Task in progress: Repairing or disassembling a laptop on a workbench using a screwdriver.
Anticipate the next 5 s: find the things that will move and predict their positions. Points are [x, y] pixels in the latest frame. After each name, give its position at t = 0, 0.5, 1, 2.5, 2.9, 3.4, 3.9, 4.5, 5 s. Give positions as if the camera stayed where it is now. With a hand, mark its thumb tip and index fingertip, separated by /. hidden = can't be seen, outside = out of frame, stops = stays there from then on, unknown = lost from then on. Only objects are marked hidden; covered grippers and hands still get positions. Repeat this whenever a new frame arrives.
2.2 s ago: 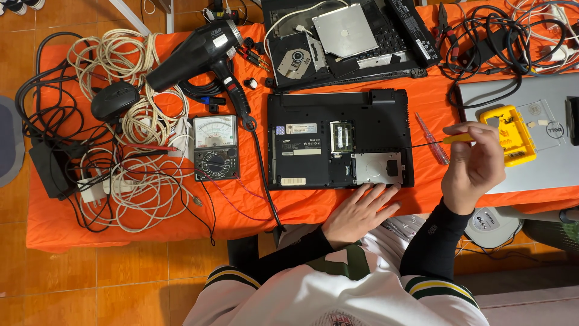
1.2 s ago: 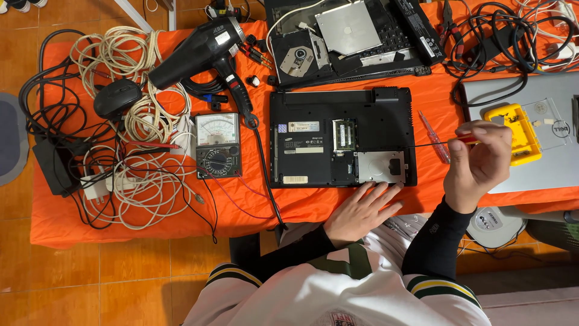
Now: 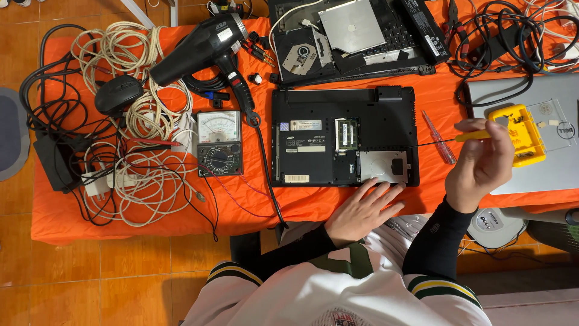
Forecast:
right hand: [473, 137]/[490, 122] [470, 137]/[483, 130] [467, 139]/[482, 131] [457, 141]/[476, 135] [463, 138]/[478, 134] [464, 142]/[478, 126] [456, 140]/[470, 130] [461, 143]/[474, 131] [461, 139]/[472, 135]

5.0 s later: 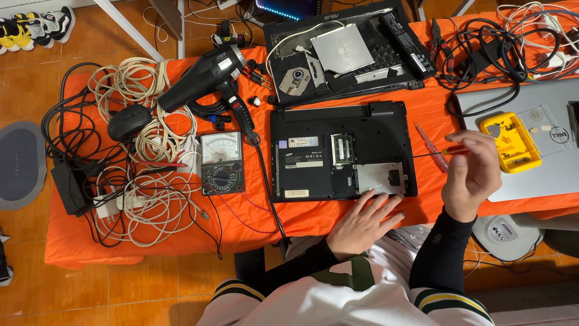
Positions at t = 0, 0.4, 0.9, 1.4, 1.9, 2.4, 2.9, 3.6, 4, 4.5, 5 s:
right hand: [454, 149]/[463, 144] [452, 149]/[462, 141] [452, 148]/[461, 145] [452, 150]/[464, 140] [457, 149]/[467, 138] [450, 149]/[461, 141] [444, 148]/[461, 140] [443, 151]/[458, 138] [434, 150]/[457, 146] [433, 151]/[456, 147] [441, 151]/[466, 147]

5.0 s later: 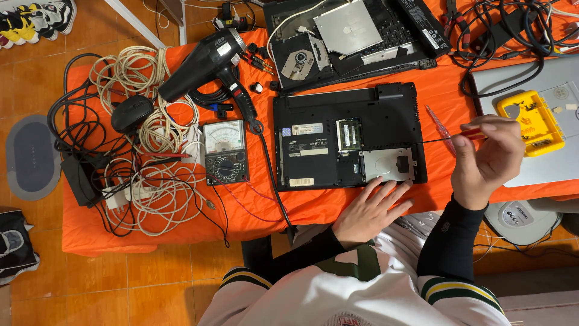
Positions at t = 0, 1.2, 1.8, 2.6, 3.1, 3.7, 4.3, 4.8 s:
right hand: [456, 134]/[484, 129] [462, 128]/[478, 121] [466, 131]/[479, 120] [468, 131]/[482, 121] [469, 135]/[480, 124] stops

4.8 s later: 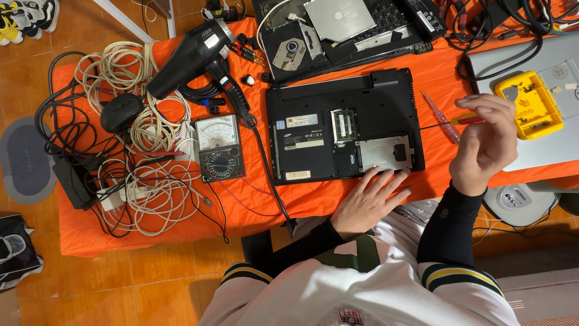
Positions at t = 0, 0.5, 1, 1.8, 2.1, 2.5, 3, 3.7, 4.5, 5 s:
right hand: [467, 119]/[479, 109] [454, 119]/[477, 111] [449, 120]/[476, 113] [466, 119]/[482, 107] [462, 119]/[478, 108] stops

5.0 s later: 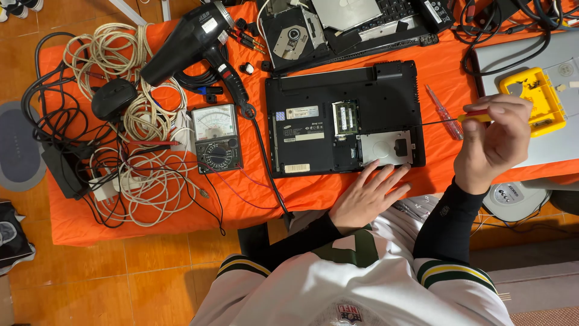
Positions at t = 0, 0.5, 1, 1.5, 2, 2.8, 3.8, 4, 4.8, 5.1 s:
yellow and red handled screwdriver: [461, 119] [460, 120] [460, 121] [458, 121] [465, 117] [458, 121] [445, 138] stops
left hand: [381, 197]/[407, 182] [384, 199]/[406, 183] [382, 198]/[406, 183] [383, 199]/[405, 184] [381, 198]/[405, 184] [399, 211]/[405, 186] [369, 185]/[395, 125] [366, 187]/[396, 126] [362, 187]/[392, 127] [362, 190]/[392, 130]
right hand: [468, 113]/[492, 107] [466, 117]/[490, 107] [463, 119]/[491, 114] [464, 117]/[485, 107] [469, 119]/[481, 107] [460, 119]/[481, 102] [450, 139]/[465, 124] [446, 141]/[462, 128] stops

